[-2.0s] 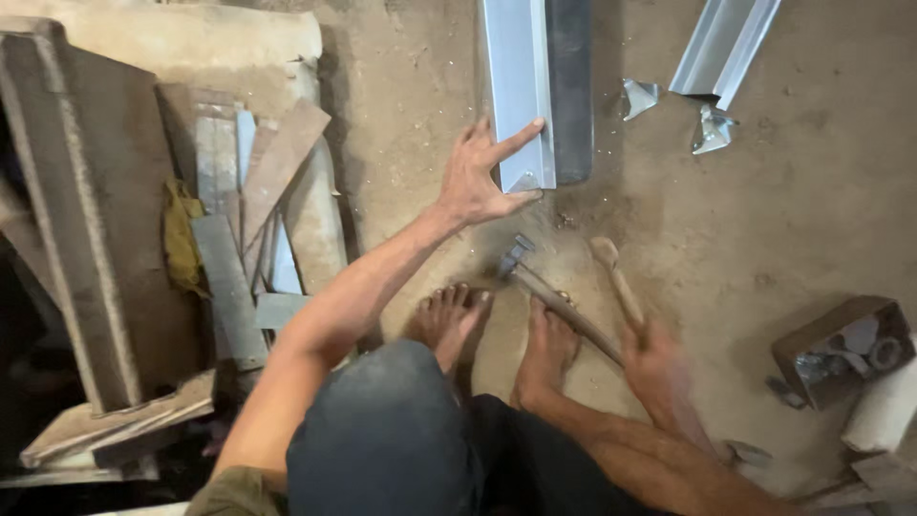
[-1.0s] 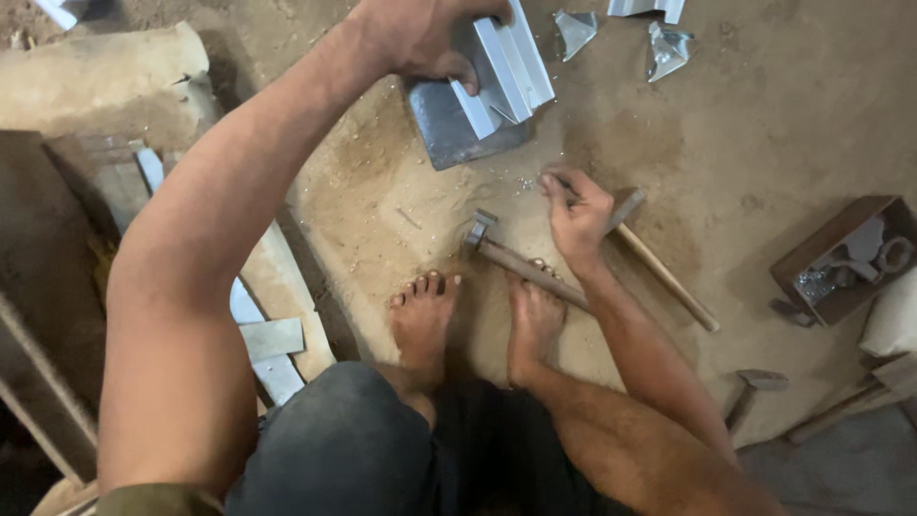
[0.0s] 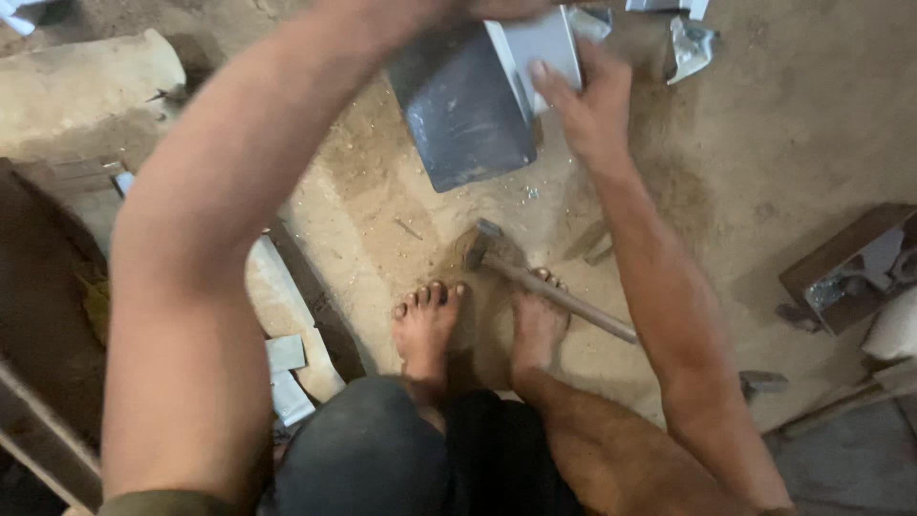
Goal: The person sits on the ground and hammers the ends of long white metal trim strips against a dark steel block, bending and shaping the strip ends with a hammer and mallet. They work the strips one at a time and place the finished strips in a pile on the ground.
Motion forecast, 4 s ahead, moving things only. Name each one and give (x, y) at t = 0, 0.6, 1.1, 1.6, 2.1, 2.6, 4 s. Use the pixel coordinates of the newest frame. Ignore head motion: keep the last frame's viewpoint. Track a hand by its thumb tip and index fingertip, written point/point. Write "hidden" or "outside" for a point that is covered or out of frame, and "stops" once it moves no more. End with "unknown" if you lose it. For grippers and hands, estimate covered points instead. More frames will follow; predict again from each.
long silvery-white metal trim strip: (533, 50) (508, 63) (577, 123) (523, 134) (511, 121) (506, 109) (492, 85)
long-headed hammer with light wooden handle: (609, 244) (609, 244) (609, 244) (657, 303) (623, 322) (592, 255) (632, 281)
left hand: (588, 7)/(585, 4) (500, 207)/(536, 81) (551, 190)/(579, 93) (520, 194)/(547, 107) (500, 196)/(541, 111) (508, 199)/(535, 118) (489, 202)/(525, 125)
right hand: (536, 81)/(542, 54) (524, 140)/(514, 138) (624, 223)/(650, 207) (642, 343)/(662, 335) (612, 326)/(626, 317) (604, 313)/(623, 312) (632, 310)/(651, 313)

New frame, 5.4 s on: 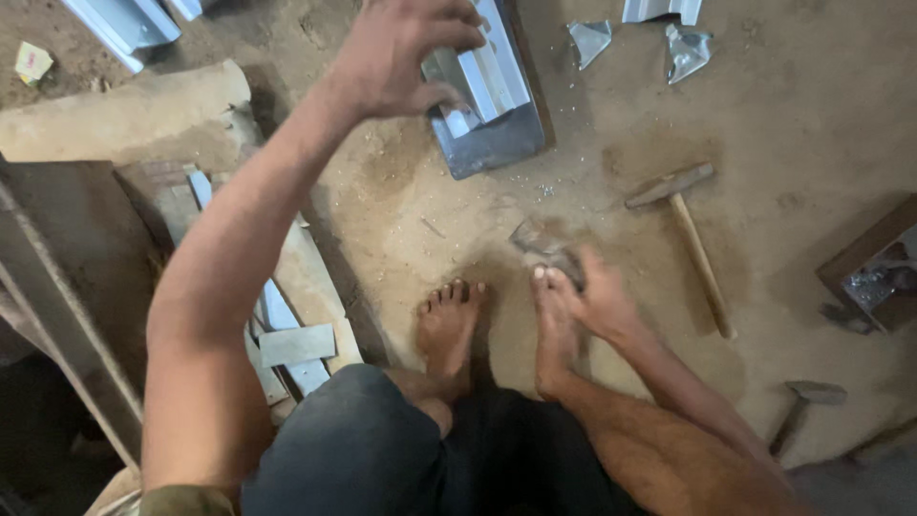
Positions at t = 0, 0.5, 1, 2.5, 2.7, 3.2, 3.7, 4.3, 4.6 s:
long silvery-white metal trim strip: (480, 64) hidden hidden outside outside (484, 58) (480, 85) stops
small steel hammer with dark wooden handle: (570, 268) (531, 188) (508, 183) (558, 266) (558, 266) (558, 266) (558, 266) (562, 261) (550, 234)
triangular metal corner bracket: hidden hidden hidden (769, 206) (769, 207) (654, 203) (534, 218) (438, 153) (437, 147)
right hand: (548, 274)/(563, 245) (529, 190)/(541, 162) (505, 206)/(504, 155) (737, 212)/(770, 189) (737, 211)/(773, 193) (643, 220)/(664, 193) (521, 251)/(546, 211) (584, 282)/(597, 263) (575, 283)/(582, 249)

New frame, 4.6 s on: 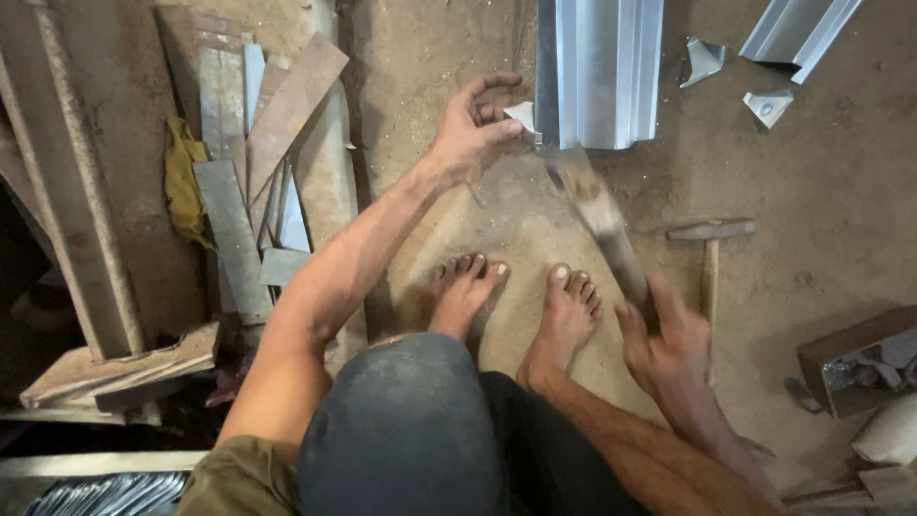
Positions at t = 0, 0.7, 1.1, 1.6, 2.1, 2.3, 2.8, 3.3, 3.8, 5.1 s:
long silvery-white metal trim strip: (608, 72) (608, 72) (608, 72) (608, 72) (628, 98) (633, 97) (613, 30) outside (585, 49) (592, 106)
small steel hammer with dark wooden handle: (613, 244) (578, 202) (586, 294) (604, 291) (604, 291) (604, 291) (604, 291) (604, 291) (604, 291) (654, 276)
triangular metal corner bracket: (520, 116) (524, 113) (541, 173) (660, 254) (657, 203) (655, 199) (651, 197) (631, 199) (592, 208) hidden
left hand: (517, 127)/(514, 83) (521, 126)/(528, 76) (545, 193)/(532, 146) (578, 177)/(637, 145) (599, 166)/(657, 113) (599, 166)/(660, 113) (593, 153)/(654, 107) (587, 151)/(634, 119) (573, 211)/(611, 131) (567, 171)/(598, 104)
right hand: (617, 298)/(635, 268) (601, 266)/(618, 232) (586, 308)/(615, 272) (634, 252)/(680, 214) (638, 219)/(683, 192) (640, 206)/(684, 177) (628, 190)/(678, 156) (604, 195)/(640, 161) (576, 223)/(647, 159) (652, 212)/(685, 237)

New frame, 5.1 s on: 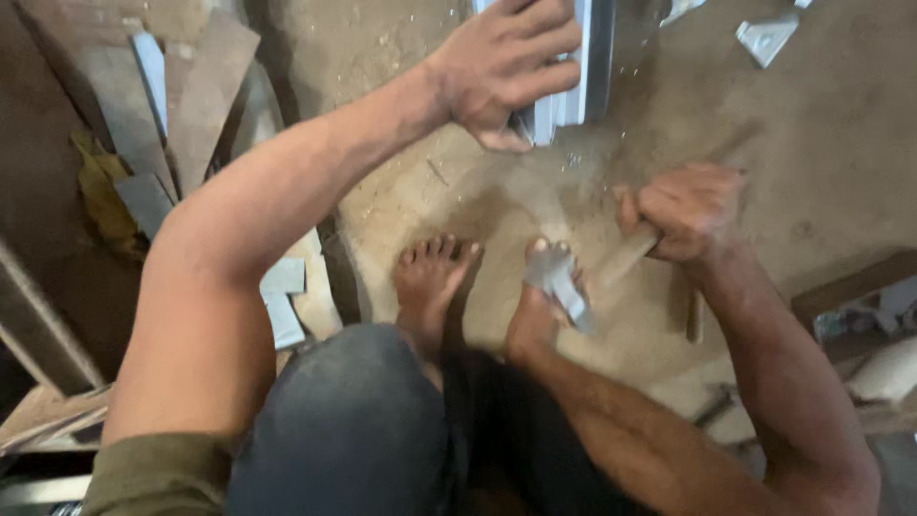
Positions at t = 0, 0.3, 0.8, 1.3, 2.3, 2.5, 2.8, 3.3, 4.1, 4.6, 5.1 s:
long silvery-white metal trim strip: (545, 72) (549, 69) (554, 69) (512, 94) (512, 106) (512, 104) (503, 103) (501, 106) (504, 106) (498, 87) (509, 84)
long-headed hammer with light wooden handle: (695, 294) (695, 294) (695, 294) (695, 294) (695, 294) (695, 294) (695, 294) (695, 294) (630, 258) (599, 209) (637, 264)
small steel hammer with dark wooden handle: (626, 255) (629, 202) (620, 166) (559, 265) (564, 271) stops
left hand: (525, 146)/(552, 66) (519, 137)/(555, 70) (530, 124)/(550, 64) (522, 192)/(528, 157) (534, 160)/(529, 65) (534, 162)/(526, 65) (535, 160)/(527, 64) (524, 164)/(518, 66) (530, 156)/(523, 62) (527, 154)/(522, 62) (531, 146)/(528, 60)
right hand: (623, 183)/(660, 210) (631, 145)/(664, 176) (624, 145)/(650, 171) (543, 225)/(549, 191) (592, 176)/(590, 163) (586, 178)/(593, 171) (573, 182)/(578, 174) (631, 171)/(648, 158) (626, 280)/(638, 273) (613, 254)/(632, 258) (632, 271)/(661, 256)

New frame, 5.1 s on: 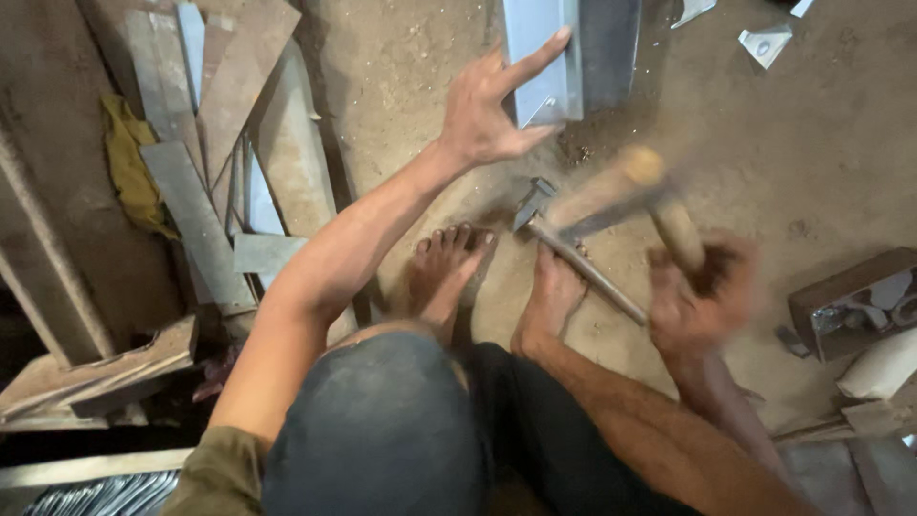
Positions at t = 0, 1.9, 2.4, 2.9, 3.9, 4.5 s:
long silvery-white metal trim strip: (543, 60) hidden (619, 38) (610, 82) hidden (601, 94)
long-headed hammer with light wooden handle: (671, 222) (799, 107) (799, 107) (799, 107) (689, 238) (689, 233)
triangular metal corner bracket: (549, 110) hidden hidden hidden hidden (591, 121)
right hand: (650, 248)/(679, 233) (598, 120)/(609, 111) (615, 57)/(661, 15) (615, 96)/(610, 88) (655, 250)/(692, 244) (645, 283)/(656, 295)

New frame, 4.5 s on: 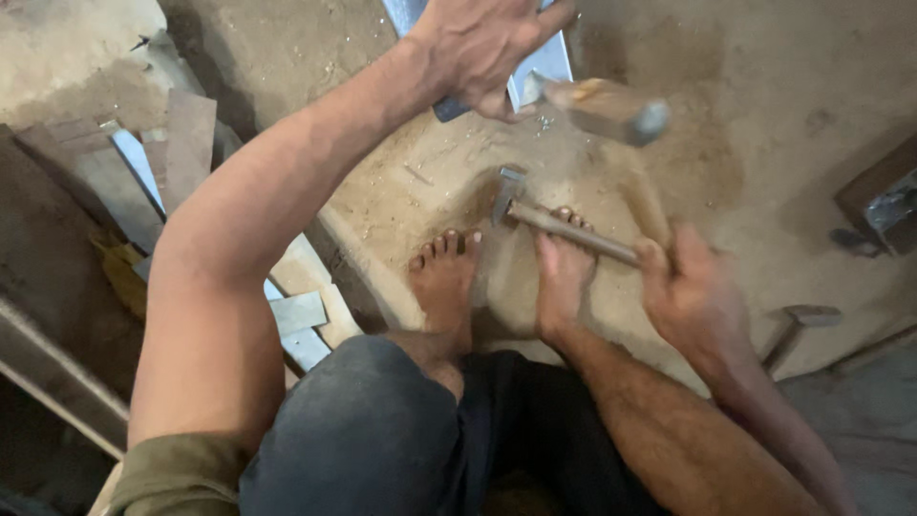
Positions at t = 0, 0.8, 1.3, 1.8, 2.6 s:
long silvery-white metal trim strip: (533, 57) (534, 38) stops
long-headed hammer with light wooden handle: (643, 193) (619, 153) (670, 234) (623, 175) (720, 272)
left hand: (503, 111)/(554, 7) (521, 107)/(554, 7) (520, 109)/(557, 4) (517, 106)/(554, 11) (525, 112)/(561, 2)
right hand: (641, 241)/(660, 248) (641, 225)/(661, 233) (645, 238)/(658, 209) (640, 229)/(657, 215) (645, 201)/(666, 190)

